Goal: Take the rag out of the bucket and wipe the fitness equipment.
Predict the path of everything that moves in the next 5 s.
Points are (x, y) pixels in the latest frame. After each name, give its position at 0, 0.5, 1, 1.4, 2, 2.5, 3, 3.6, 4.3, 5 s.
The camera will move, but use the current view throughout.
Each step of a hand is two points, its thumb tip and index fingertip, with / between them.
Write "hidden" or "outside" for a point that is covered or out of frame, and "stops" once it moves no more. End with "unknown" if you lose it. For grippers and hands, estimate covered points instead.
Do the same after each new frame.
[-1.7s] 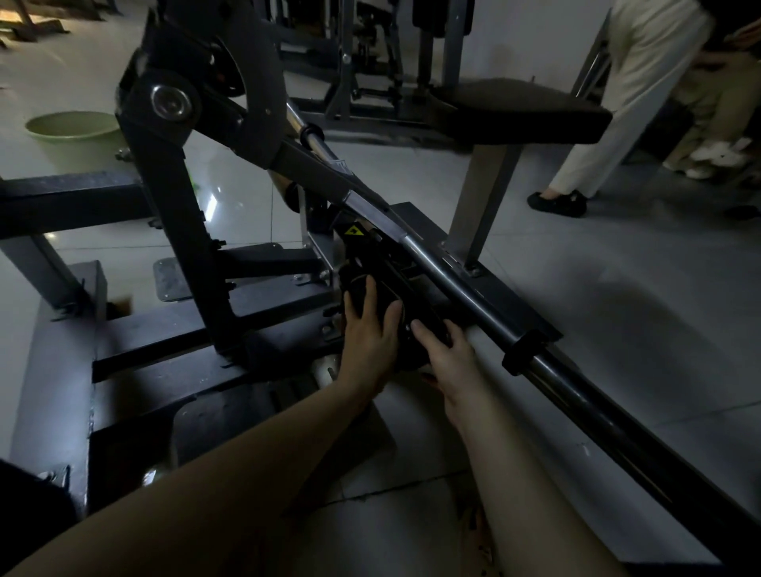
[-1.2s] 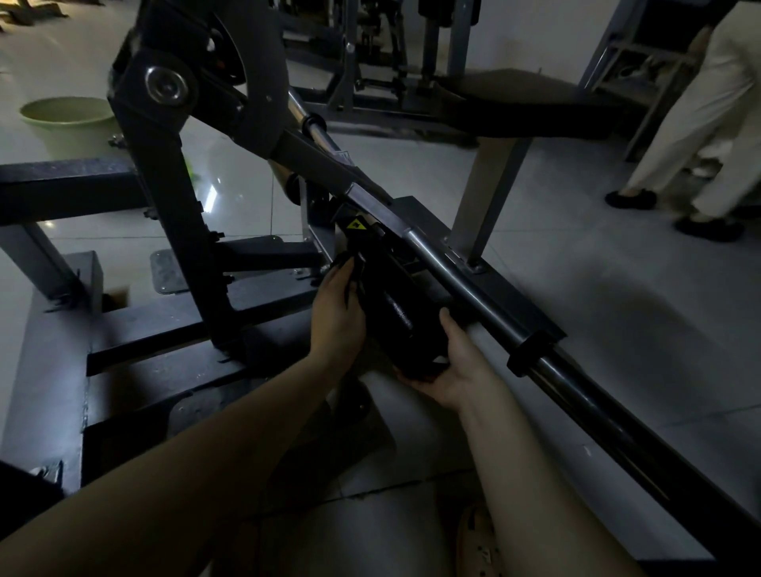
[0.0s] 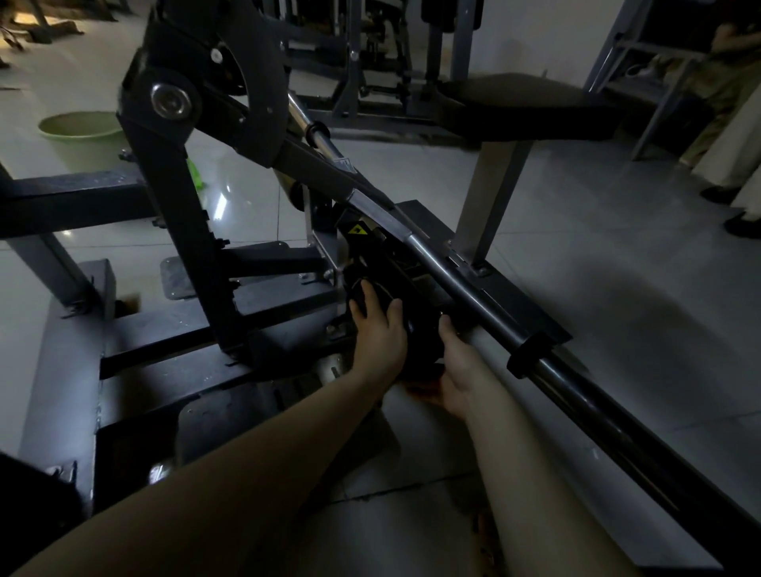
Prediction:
dark rag with green side: (386, 319) (359, 394) (271, 457) (261, 424) (264, 353) (257, 435) (268, 425) (285, 416) (274, 435) (304, 407)
left hand: (396, 298)/(365, 275) (360, 362)/(372, 343) (299, 406)/(303, 404) (267, 393)/(277, 387) (217, 331)/(228, 321) (207, 449)/(210, 433) (264, 459)/(257, 418) (265, 454)/(251, 431) (263, 490)/(248, 447) (208, 460)/(191, 440)
right hand: (440, 317)/(415, 336) (404, 384)/(391, 386) (307, 419)/(302, 420) (291, 403)/(292, 388) (287, 330)/(284, 324) (286, 448)/(278, 429) (283, 447)/(283, 413) (277, 421)/(288, 392) (265, 444)/(281, 409) (270, 398)/(299, 365)

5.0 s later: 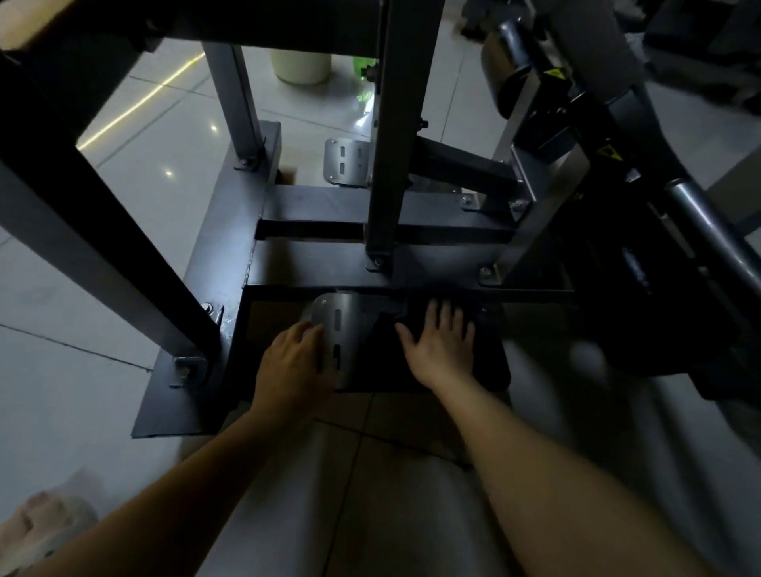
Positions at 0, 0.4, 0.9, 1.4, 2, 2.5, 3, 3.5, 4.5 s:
dark rag with green side: (430, 345) (445, 340) (452, 343) (347, 327) (348, 335) (392, 330) (437, 348) (394, 338) (467, 367)
left hand: (332, 358)/(320, 331) (357, 379)/(333, 329) (349, 382)/(326, 312) (313, 361)/(288, 324) (319, 367)/(297, 343) (322, 386)/(306, 344) (323, 390)/(313, 354) (326, 384)/(316, 346) (338, 395)/(327, 331)
right hand: (401, 321)/(437, 298) (397, 316)/(430, 299) (419, 316)/(455, 304) (322, 325)/(330, 299) (324, 351)/(319, 324) (377, 331)/(398, 301) (378, 348)/(414, 328) (356, 351)/(380, 318) (430, 363)/(459, 345)

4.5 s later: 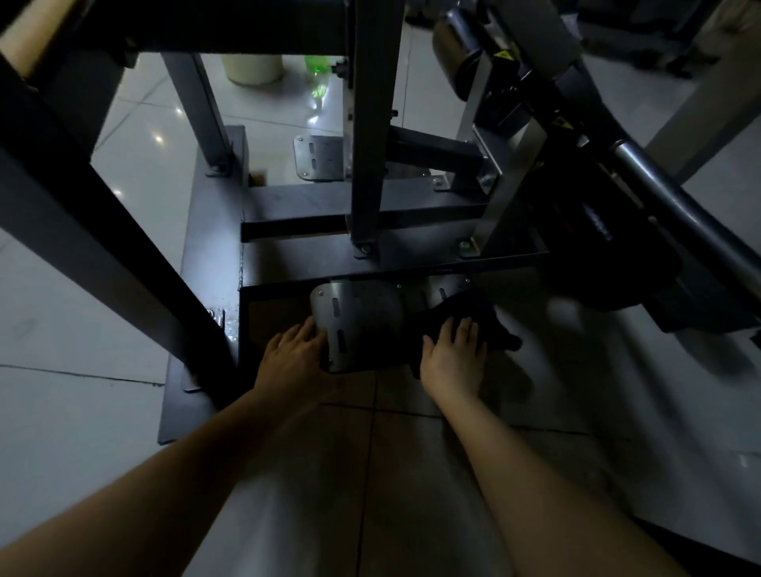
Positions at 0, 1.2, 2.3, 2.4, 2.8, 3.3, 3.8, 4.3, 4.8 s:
dark rag with green side: (461, 333) (349, 275) hidden hidden hidden hidden hidden hidden hidden
left hand: (350, 375)/(329, 319) (311, 248)/(318, 220) unknown
right hand: (428, 335)/(451, 315) (373, 238)/(357, 229) unknown

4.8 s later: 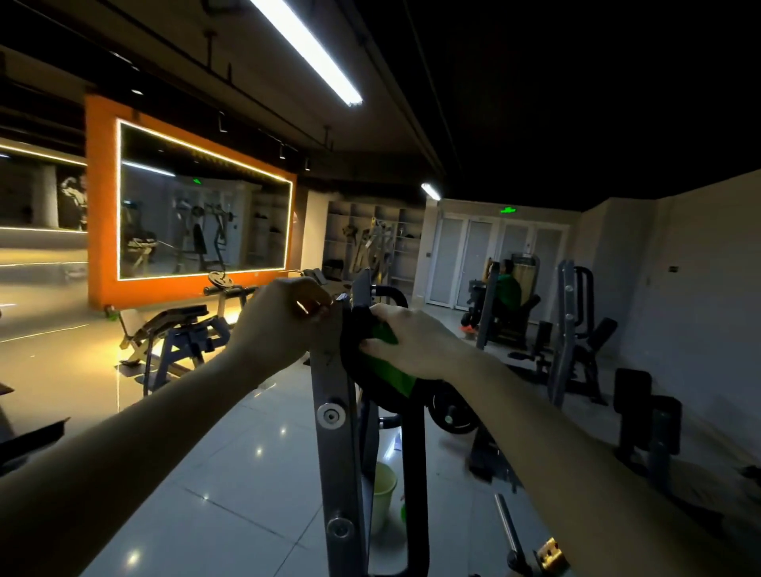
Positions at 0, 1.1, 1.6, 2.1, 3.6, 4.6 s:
dark rag with green side: (383, 363) (394, 365) (382, 363) (377, 347) (393, 362) (396, 360)
left hand: (324, 311)/(331, 303) (338, 278)/(345, 307) (344, 277)/(346, 312) (344, 281)/(345, 316) stops
right hand: (361, 337)/(362, 308) (362, 317)/(362, 337) (361, 317)/(372, 344) (353, 356)/(372, 305) (399, 350)/(396, 365) (392, 332)/(399, 320)

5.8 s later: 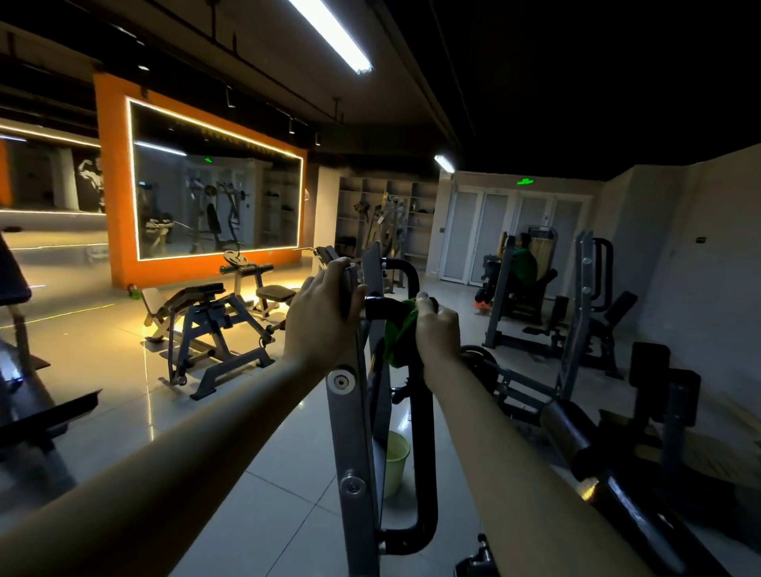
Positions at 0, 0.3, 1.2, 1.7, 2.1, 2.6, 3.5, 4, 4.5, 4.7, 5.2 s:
dark rag with green side: (404, 335) (432, 363) (434, 367) (432, 359) (424, 382) (426, 381) (426, 400) (433, 433) (433, 466) (430, 474) outside
left hand: (362, 287)/(348, 265) (371, 377)/(364, 323) (367, 346)/(369, 342) (433, 339)/(427, 325) (422, 365)/(419, 365) (430, 360)/(431, 353) (426, 388)/(426, 370) (416, 401)/(423, 410) (428, 431)/(430, 426) (427, 440)/(428, 434) (443, 516)/(431, 500)
right hand: (423, 294)/(413, 316) (450, 326)/(445, 358) (467, 354)/(467, 331) (447, 335)/(428, 315) (440, 367)/(432, 344) (440, 357)/(433, 343) (442, 378)/(426, 377) (446, 397)/(432, 408) (440, 418)/(425, 412) (441, 428)/(427, 419) (435, 567)/outside

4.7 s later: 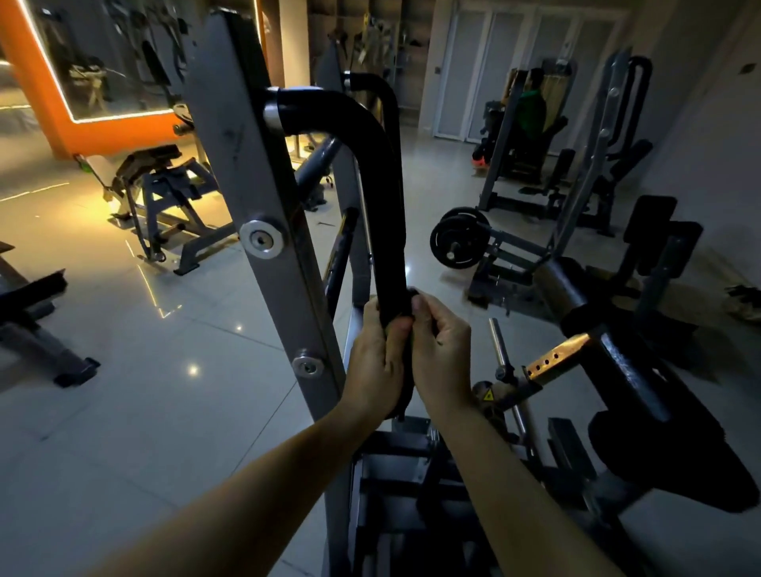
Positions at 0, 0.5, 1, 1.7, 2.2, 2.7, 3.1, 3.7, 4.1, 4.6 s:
dark rag with green side: (402, 351) (404, 449) (428, 437) (414, 414) (455, 429) (386, 419) (390, 354) (391, 355) (397, 362) (399, 359)
left hand: (399, 313)/(402, 304) (419, 389)/(406, 372) (412, 441)/(398, 432) (393, 371)/(394, 391) (420, 436)/(408, 402) (359, 385)/(362, 384) (369, 315)/(361, 305) (378, 337)/(375, 299) (396, 330)/(390, 307) (395, 312)/(403, 297)
right hand: (417, 298)/(399, 288) (410, 433)/(397, 451) (434, 369)/(419, 387) (468, 334)/(456, 334) (470, 332)/(447, 329) (486, 356)/(472, 342) (461, 277)/(453, 272) (405, 342)/(391, 335) (416, 311)/(393, 301) (412, 304)/(397, 296)

